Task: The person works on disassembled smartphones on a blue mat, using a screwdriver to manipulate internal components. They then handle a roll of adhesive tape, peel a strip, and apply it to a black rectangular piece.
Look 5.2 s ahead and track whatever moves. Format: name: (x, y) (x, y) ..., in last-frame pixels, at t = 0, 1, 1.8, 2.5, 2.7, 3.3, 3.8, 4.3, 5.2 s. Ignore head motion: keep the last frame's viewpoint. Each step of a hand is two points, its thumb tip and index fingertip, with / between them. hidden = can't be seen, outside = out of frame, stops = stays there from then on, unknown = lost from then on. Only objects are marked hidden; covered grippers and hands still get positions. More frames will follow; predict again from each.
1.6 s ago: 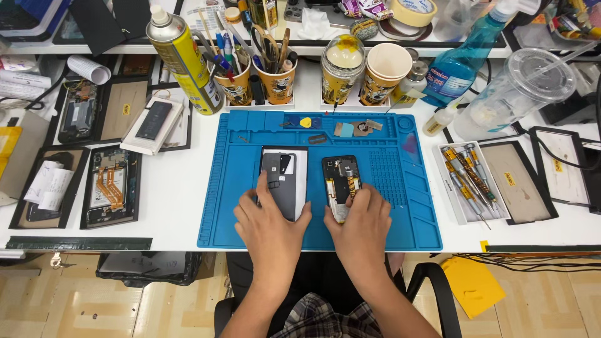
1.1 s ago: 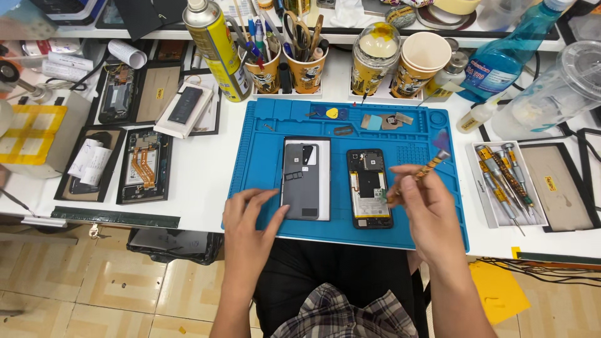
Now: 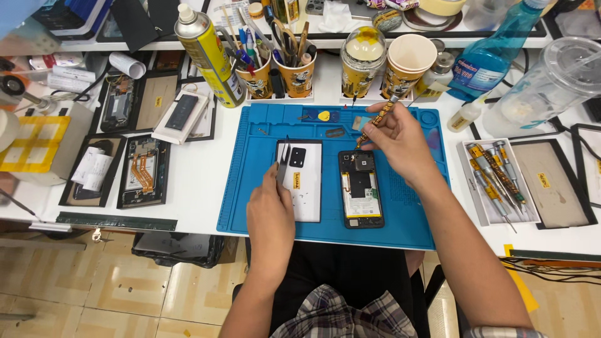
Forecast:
yellow and black patterned precision screwdriver: (377, 121) (328, 153) (348, 135) (356, 137) (356, 137) (361, 135) (388, 126) (378, 145) (369, 153)
gray phone back cover: (284, 167) (253, 172) (257, 181) stops
left hand: (278, 192)/(274, 170) (256, 197)/(252, 175) (331, 175)/(326, 165) (331, 181)/(326, 172) (331, 181)/(325, 171) (331, 178)/(326, 168) (350, 193)/(342, 185) (380, 228)/(367, 216) (319, 205)/(311, 200)
right hand: (366, 126)/(369, 109) (321, 162)/(321, 142) (346, 144)/(359, 103) (352, 145)/(374, 100) (352, 146)/(375, 101) (351, 148)/(379, 102) (377, 141)/(406, 99) (371, 158)/(386, 127) (365, 166)/(373, 136)

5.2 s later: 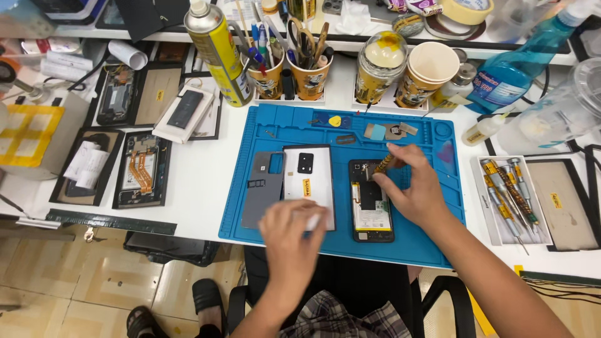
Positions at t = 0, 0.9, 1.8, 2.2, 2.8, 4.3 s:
yellow and black patterned precision screwdriver: (384, 164) (381, 165) (379, 160) (323, 168) (340, 158) (359, 157)
left hand: (330, 217)/(322, 212) (286, 197)/(286, 197) (290, 192)/(289, 192) (293, 207)/(293, 205) (320, 208)/(299, 188) (322, 196)/(319, 190)
right hand: (378, 177)/(390, 146) (375, 174)/(382, 145) (377, 176)/(387, 143) (320, 188)/(322, 145) (329, 180)/(354, 129) (359, 157)/(354, 151)

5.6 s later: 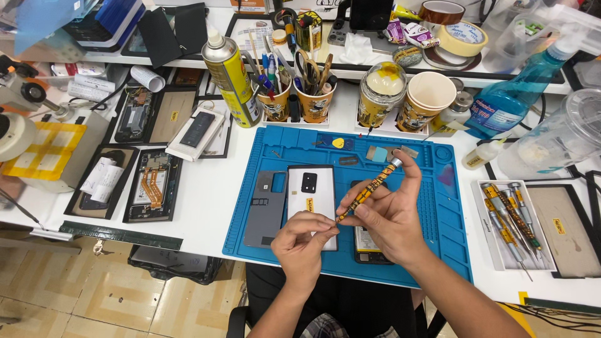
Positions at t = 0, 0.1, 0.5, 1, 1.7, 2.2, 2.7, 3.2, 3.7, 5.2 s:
yellow and black patterned precision screwdriver: (370, 189) (372, 191) (370, 194) (370, 194) (367, 191) (363, 190) (380, 181) (375, 182) (364, 189) (359, 186)
left hand: (339, 229)/(326, 228) (339, 230)/(326, 231) (339, 232)/(325, 231) (340, 230)/(326, 231) (341, 229)/(327, 228) (341, 226)/(326, 226) (316, 213)/(313, 212) (315, 218)/(311, 210) (316, 226)/(313, 220) (321, 227)/(309, 223)
right hand: (358, 209)/(389, 155) (358, 212)/(391, 160) (357, 214)/(390, 164) (356, 213)/(389, 164) (355, 210)/(384, 160) (355, 207)/(381, 157) (372, 194)/(390, 163) (368, 197)/(384, 167) (365, 201)/(366, 174) (355, 197)/(356, 169)

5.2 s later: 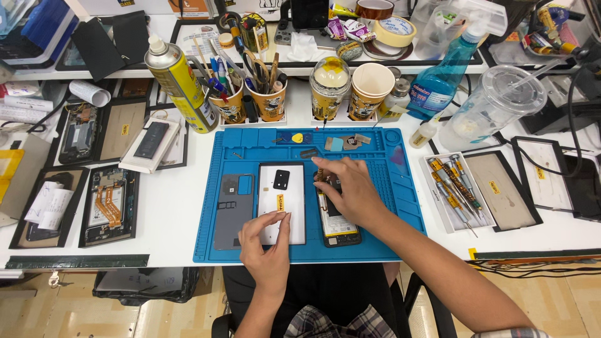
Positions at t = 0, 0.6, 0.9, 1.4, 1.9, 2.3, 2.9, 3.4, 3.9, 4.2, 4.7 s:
yellow and black patterned precision screwdriver: (320, 175) (361, 199) (353, 201) (357, 204) (352, 201) (377, 166) (364, 169) (359, 172) stops
left hand: (288, 218)/(276, 215) (321, 239)/(297, 241) (322, 238)/(296, 240) (322, 234)/(302, 235) (322, 233)/(301, 233) (323, 230)/(313, 224) (330, 239)/(334, 231) (342, 247)/(345, 238) stops
right hand: (319, 186)/(315, 159) (349, 217)/(384, 165) (344, 216)/(374, 167) (344, 221)/(382, 178) (340, 218)/(374, 171) (365, 182)/(397, 141) (360, 184)/(371, 155) (356, 188)/(363, 159) (352, 183)/(359, 160) (353, 182)/(359, 157) (345, 186)/(358, 156)

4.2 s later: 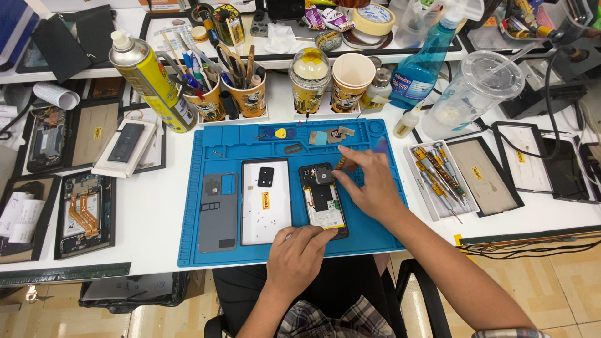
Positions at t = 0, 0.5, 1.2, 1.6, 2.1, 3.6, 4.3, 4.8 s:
yellow and black patterned precision screwdriver: (341, 163) (341, 167) (341, 164) (339, 162) (338, 162) (361, 211) (362, 214) (340, 145)
left hand: (326, 239)/(330, 231) (329, 241)/(333, 232) (331, 240)/(331, 231) (325, 240)/(332, 229) (326, 237)/(330, 227) (330, 246)/(298, 240) (329, 239)/(309, 230) (342, 235)/(327, 224)
right hand: (336, 176)/(341, 150) (329, 180)/(340, 149) (331, 177)/(342, 149) (336, 175)/(341, 149) (334, 178)/(339, 150) (353, 224)/(384, 180) (347, 230)/(386, 192) (333, 159)/(348, 123)

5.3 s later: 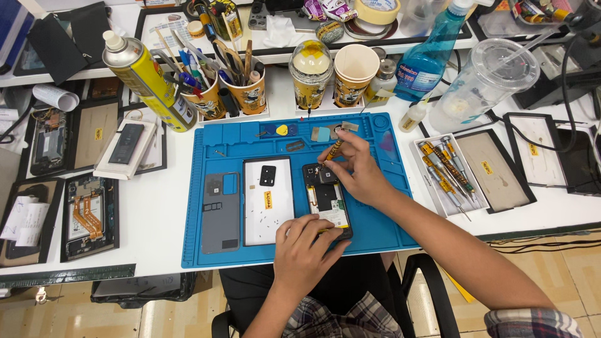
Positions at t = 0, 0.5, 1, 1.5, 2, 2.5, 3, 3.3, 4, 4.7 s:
yellow and black patterned precision screwdriver: (333, 151) (331, 152) (333, 152) (325, 155) (325, 152) (325, 152) (325, 151) (325, 151) (351, 207) (356, 210)
left hand: (348, 240)/(337, 233) (347, 242)/(337, 232) (348, 241)/(336, 231) (348, 248)/(338, 236) (268, 224)/(266, 219) (272, 226)/(272, 225) (271, 213)/(270, 216) (272, 214)/(263, 218) (316, 251)/(275, 263) (313, 243)/(276, 253)
right hand: (329, 166)/(336, 137) (328, 167)/(334, 138) (327, 167)/(335, 136) (323, 169)/(326, 137) (324, 158)/(321, 135) (326, 162)/(323, 137) (324, 164)/(322, 133) (324, 164)/(323, 134) (346, 224)/(375, 170) (342, 228)/(388, 180)

